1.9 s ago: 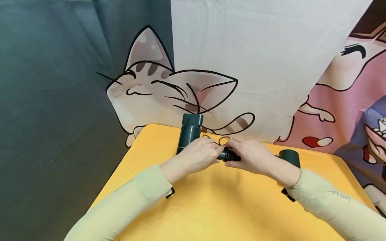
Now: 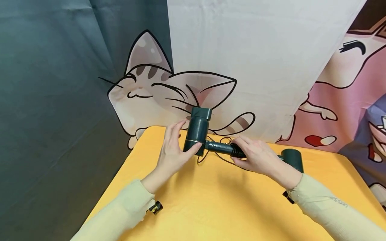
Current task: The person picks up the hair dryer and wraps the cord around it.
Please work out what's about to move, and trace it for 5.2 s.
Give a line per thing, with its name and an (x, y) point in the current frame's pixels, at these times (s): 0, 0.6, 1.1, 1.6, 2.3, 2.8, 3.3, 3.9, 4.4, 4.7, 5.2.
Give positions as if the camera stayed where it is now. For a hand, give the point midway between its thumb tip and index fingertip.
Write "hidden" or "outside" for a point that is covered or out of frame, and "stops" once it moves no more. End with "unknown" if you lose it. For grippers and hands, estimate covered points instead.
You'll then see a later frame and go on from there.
dark green hair dryer with green nozzle: (204, 141) (205, 141) (205, 143) (205, 140) (201, 132) (203, 130) (206, 141) (208, 149) (209, 147) stops
left hand: (193, 133) (198, 140) (202, 145) (201, 142) (198, 134) (199, 133) (202, 142) (204, 150) (206, 146) (205, 144) (205, 143)
right hand: (232, 152) (234, 153) (234, 153) (230, 151) (232, 154) (226, 158) unknown

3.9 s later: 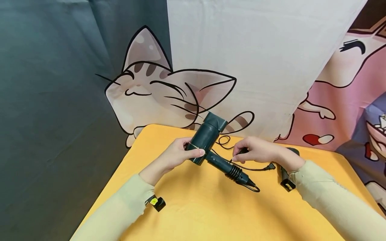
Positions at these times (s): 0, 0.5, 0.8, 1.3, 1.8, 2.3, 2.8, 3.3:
dark green hair dryer with green nozzle: (208, 149) (209, 146) (209, 145) (208, 144) (211, 144) (214, 145) stops
left hand: (203, 149) (205, 145) (205, 143) (204, 142) (206, 142) (207, 141) (209, 141) (213, 141)

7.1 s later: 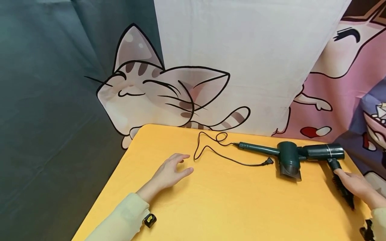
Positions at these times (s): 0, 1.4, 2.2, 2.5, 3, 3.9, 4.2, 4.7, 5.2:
dark green hair dryer with translucent nozzle: (285, 155) (285, 155) (285, 155) (285, 155) (286, 153) (282, 152) (277, 148) (267, 144) (260, 138)
left hand: (191, 163) (194, 162) (200, 159) (203, 160) (207, 162) (213, 161) (212, 159) (214, 154) (226, 153)

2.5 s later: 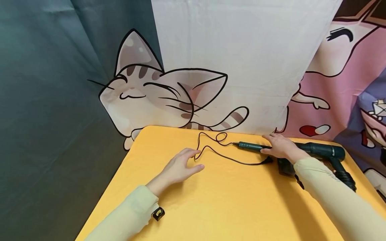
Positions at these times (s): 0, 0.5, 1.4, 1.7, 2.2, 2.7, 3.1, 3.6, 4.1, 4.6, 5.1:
dark green hair dryer with translucent nozzle: (283, 155) (284, 152) (279, 150) (273, 146) (263, 142) (256, 135) (252, 137) (246, 140) (244, 141) (232, 129) (225, 124)
left hand: (202, 159) (207, 160) (212, 159) (211, 158) (213, 153) (225, 152) (224, 135) (236, 125) (237, 129) (222, 120) (212, 119)
right hand: (263, 144) (262, 151) (256, 152) (251, 153) (244, 151) (239, 146) (234, 153) (227, 159) (225, 162) (237, 156) (241, 154)

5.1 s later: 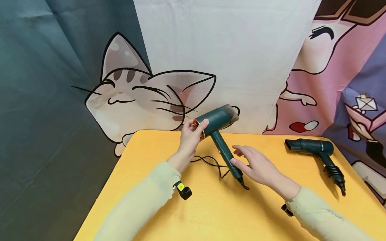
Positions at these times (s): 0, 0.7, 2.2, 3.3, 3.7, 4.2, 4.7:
dark green hair dryer with translucent nozzle: (214, 125) (205, 128) (186, 130) (189, 123) (190, 131) (195, 142) (189, 144)
left hand: (202, 121) (193, 128) (182, 130) (185, 123) (188, 131) (193, 140) (188, 142)
right hand: (232, 154) (228, 157) (257, 129) (227, 147) (225, 165) (234, 160) (244, 143)

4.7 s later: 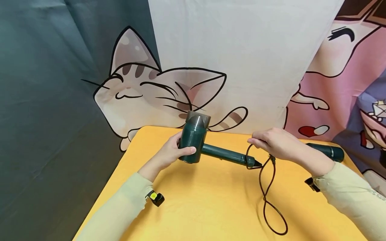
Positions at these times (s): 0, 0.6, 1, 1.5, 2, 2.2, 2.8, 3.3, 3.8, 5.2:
dark green hair dryer with translucent nozzle: (197, 143) (191, 142) (188, 134) (186, 129) (187, 133) (188, 135) (190, 140) (187, 142) (179, 139) (184, 129)
left hand: (195, 142) (188, 140) (183, 133) (181, 128) (185, 131) (186, 132) (188, 137) (185, 140) (176, 137) (180, 128)
right hand: (253, 146) (249, 139) (240, 144) (236, 148) (237, 164) (240, 166) (249, 157) (246, 149) (243, 141) (230, 155)

